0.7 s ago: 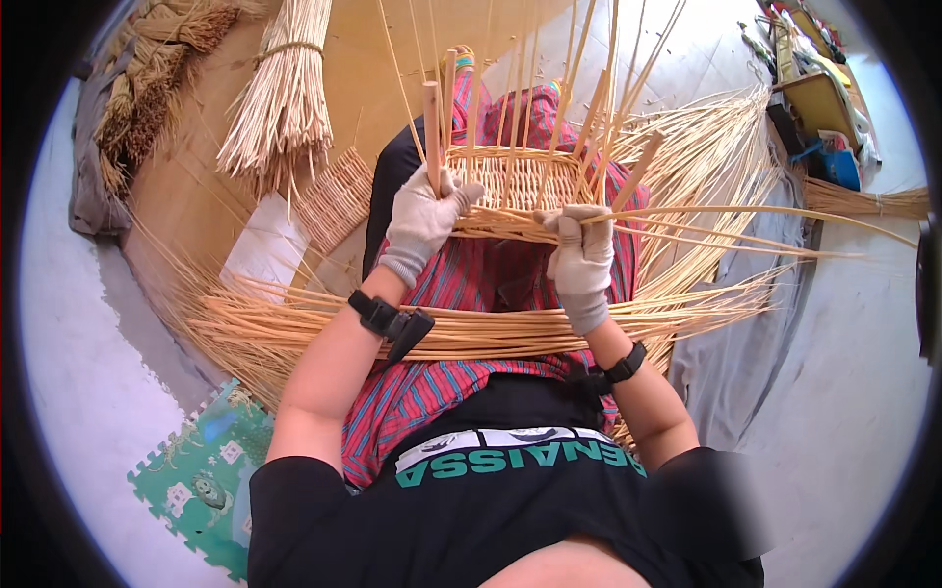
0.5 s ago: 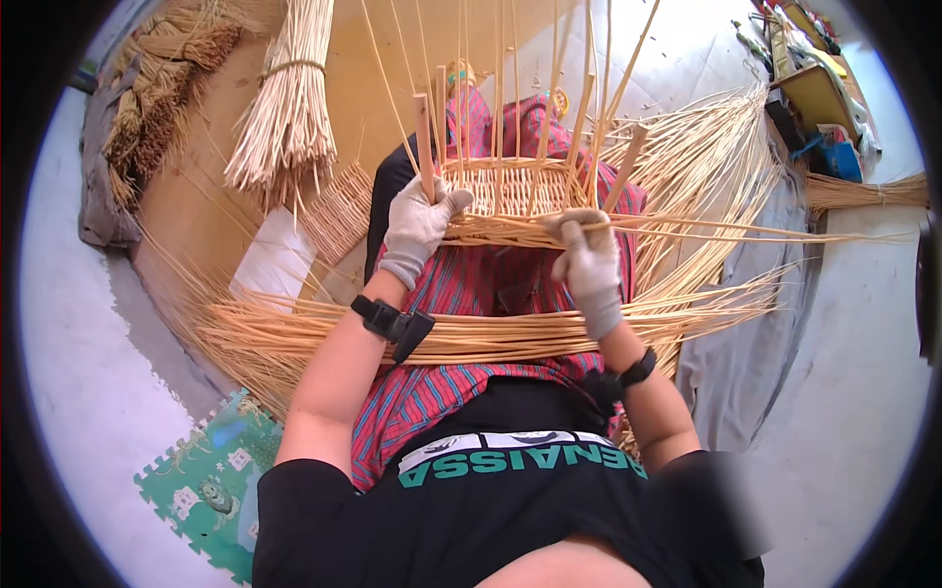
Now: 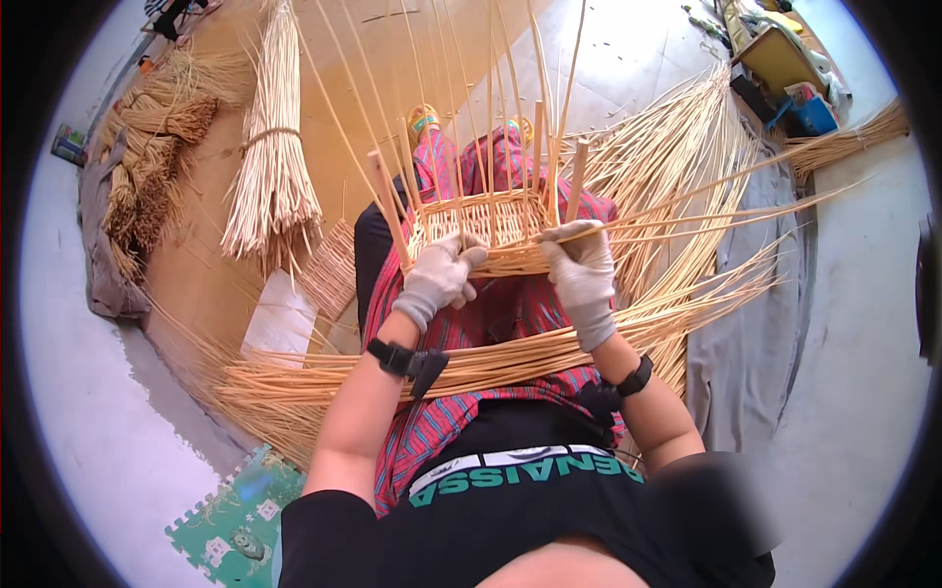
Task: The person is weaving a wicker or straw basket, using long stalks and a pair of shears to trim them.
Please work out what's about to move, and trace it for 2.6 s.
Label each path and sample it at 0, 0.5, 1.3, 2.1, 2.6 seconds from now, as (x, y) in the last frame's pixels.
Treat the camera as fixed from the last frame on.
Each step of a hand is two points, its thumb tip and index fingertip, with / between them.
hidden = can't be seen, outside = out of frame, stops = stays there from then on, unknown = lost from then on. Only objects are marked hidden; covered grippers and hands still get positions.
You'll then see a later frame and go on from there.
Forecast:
left hand: (484, 250)/(481, 252) (485, 239)/(482, 245) (534, 228)/(528, 246) (475, 331)/(472, 308) (468, 300)/(482, 295)
right hand: (546, 241)/(563, 231) (586, 240)/(586, 233) (565, 121)/(574, 72) (541, 338)/(535, 337) (536, 303)/(529, 284)

